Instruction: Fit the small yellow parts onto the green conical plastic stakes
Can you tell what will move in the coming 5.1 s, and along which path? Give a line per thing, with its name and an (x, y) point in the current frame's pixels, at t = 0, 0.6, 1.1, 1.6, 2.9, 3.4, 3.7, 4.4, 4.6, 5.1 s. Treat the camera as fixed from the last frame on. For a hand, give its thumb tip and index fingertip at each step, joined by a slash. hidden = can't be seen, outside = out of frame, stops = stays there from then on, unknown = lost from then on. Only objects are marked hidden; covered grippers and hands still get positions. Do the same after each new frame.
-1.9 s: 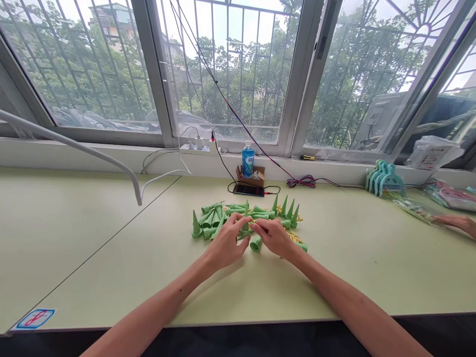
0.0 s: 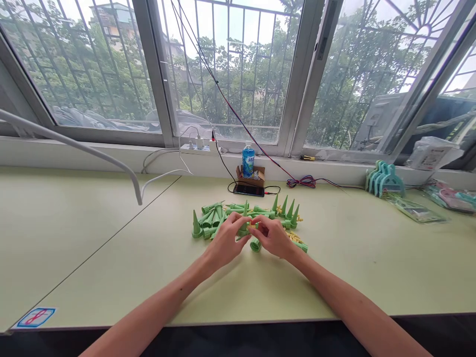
green conical plastic stake: (245, 217) (245, 217) (244, 217) (244, 217) (246, 217) (246, 217) (246, 218) (251, 234) stops
small yellow plastic part: (251, 225) (250, 225) (250, 225) (250, 225) (251, 225) (252, 225) (252, 225) (255, 236) stops
left hand: (249, 233)/(255, 223) (250, 235)/(254, 223) (250, 235)/(254, 224) (250, 235)/(253, 223) (250, 235)/(254, 225) (249, 235)/(255, 224) (248, 234)/(255, 224) (255, 243)/(263, 228) (256, 244)/(263, 230) (257, 245)/(264, 233)
right hand: (250, 229)/(251, 229) (251, 227)/(253, 231) (251, 226)/(253, 231) (251, 227)/(254, 232) (251, 229)/(264, 238) (250, 228)/(262, 240) (249, 227)/(262, 239) (258, 216)/(259, 227) (258, 216)/(262, 228) (258, 216)/(264, 228)

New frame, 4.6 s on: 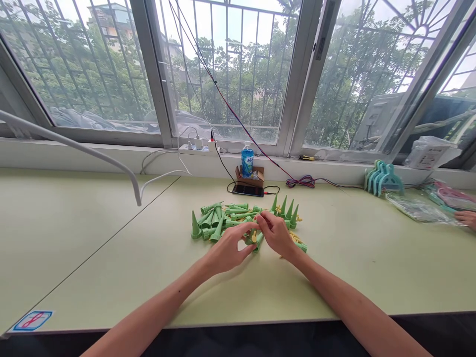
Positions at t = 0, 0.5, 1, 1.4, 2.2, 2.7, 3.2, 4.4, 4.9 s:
green conical plastic stake: (250, 235) (251, 235) (253, 230) (256, 224) (259, 223) (263, 217) (269, 207) (266, 203) (266, 203)
small yellow plastic part: (254, 237) (255, 237) (257, 233) (262, 226) (262, 227) (263, 224) (272, 214) (267, 209) (267, 208)
left hand: (255, 244)/(263, 230) (256, 245)/(263, 233) (258, 239)/(259, 224) (248, 226)/(248, 223) (252, 234)/(252, 240) (252, 236)/(252, 244) (253, 241)/(255, 249) (254, 248)/(256, 256) (255, 249)/(256, 256)
right hand: (257, 216)/(262, 228) (258, 216)/(264, 228) (261, 215)/(267, 225) (264, 213)/(266, 221) (264, 213)/(265, 219) (267, 209)/(266, 212) (272, 200)/(271, 202) (266, 193)/(265, 196) (269, 193)/(268, 196)

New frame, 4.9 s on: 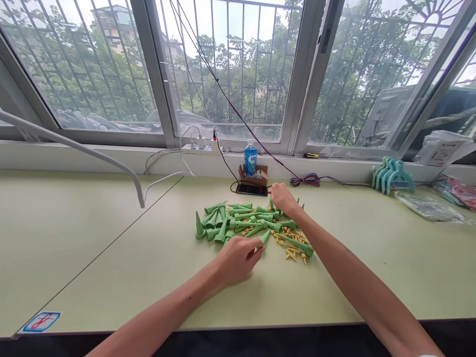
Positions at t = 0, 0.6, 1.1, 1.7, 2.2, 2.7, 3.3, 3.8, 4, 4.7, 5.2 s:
green conical plastic stake: hidden hidden hidden (260, 210) (259, 209) (260, 206) (260, 200) (250, 224) (248, 227) (244, 227) (239, 234)
left hand: (260, 249)/(261, 257) (261, 250)/(261, 258) (261, 250)/(261, 258) (261, 250)/(260, 259) (261, 250)/(259, 259) (261, 251)/(260, 259) (262, 243)/(257, 254) (257, 229)/(254, 219) (256, 230)/(257, 222) (245, 213)/(239, 216) (243, 210)/(245, 219)
right hand: (274, 192)/(272, 195) (271, 188)/(271, 189) (262, 209)/(256, 206) (268, 211)/(256, 207) (267, 209)/(257, 208) (263, 209)/(258, 204) (262, 205)/(259, 195) (258, 230)/(252, 218) (256, 232)/(250, 218) (262, 222)/(269, 229) (253, 248)/(254, 243)

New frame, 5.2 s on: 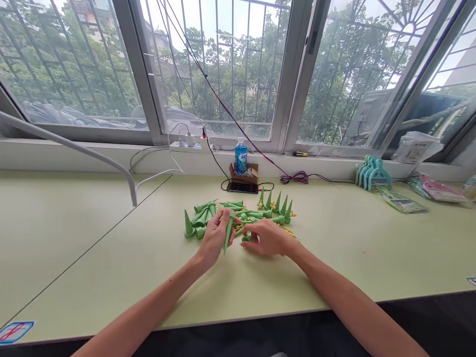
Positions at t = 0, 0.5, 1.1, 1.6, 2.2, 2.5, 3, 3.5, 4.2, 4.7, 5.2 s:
green conical plastic stake: (228, 232) (230, 232) (237, 250) (235, 246) (236, 247) (236, 247) (247, 264) (248, 269) (244, 259) (232, 233) (236, 234)
small yellow plastic part: hidden hidden (260, 223) (262, 228) (263, 228) (263, 228) (263, 228) hidden hidden (248, 222) (247, 219)
left hand: (232, 208)/(234, 218) (233, 210)/(232, 224) (250, 225)/(247, 235) (247, 220)/(245, 229) (246, 219)/(246, 231) (246, 220)/(246, 231) (262, 243)/(263, 256) (264, 249)/(259, 262) (255, 235)/(251, 250) (231, 210)/(232, 216) (234, 211)/(230, 225)
right hand: (243, 245)/(244, 241) (243, 241)/(243, 235) (259, 225)/(262, 227) (263, 232)/(266, 232) (267, 231)/(270, 234) (268, 231)/(269, 233) (268, 233)/(267, 234) (266, 231)/(266, 234) (265, 233)/(265, 235) (250, 222)/(251, 224) (248, 218)/(249, 220)

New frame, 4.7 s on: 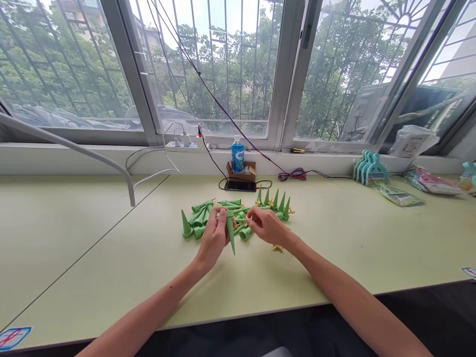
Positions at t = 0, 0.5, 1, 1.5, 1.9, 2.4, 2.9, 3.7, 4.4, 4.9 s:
green conical plastic stake: (231, 232) (234, 233) (238, 232) (240, 234) (240, 232) (239, 233) (238, 233) (236, 236) stops
left hand: (229, 209)/(230, 215) (232, 210)/(228, 224) (235, 211)/(232, 223) (237, 213)/(235, 225) (236, 212)/(234, 224) (235, 213)/(232, 225) (235, 214)/(233, 226) (236, 215)/(233, 227) (239, 218)/(234, 230) (241, 218)/(235, 230)

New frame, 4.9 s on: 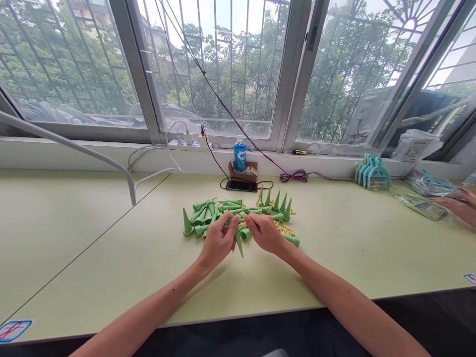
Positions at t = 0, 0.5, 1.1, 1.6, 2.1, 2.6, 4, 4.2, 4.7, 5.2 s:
green conical plastic stake: (238, 239) (240, 239) (240, 239) (242, 218) (240, 220) (240, 211) (240, 227) stops
left hand: (242, 218)/(236, 230) (241, 218)/(238, 228) (242, 219)/(239, 229) (233, 213)/(236, 233) (239, 215)/(237, 230) (245, 221)/(244, 226) (240, 213)/(241, 227) (241, 213)/(243, 223) stops

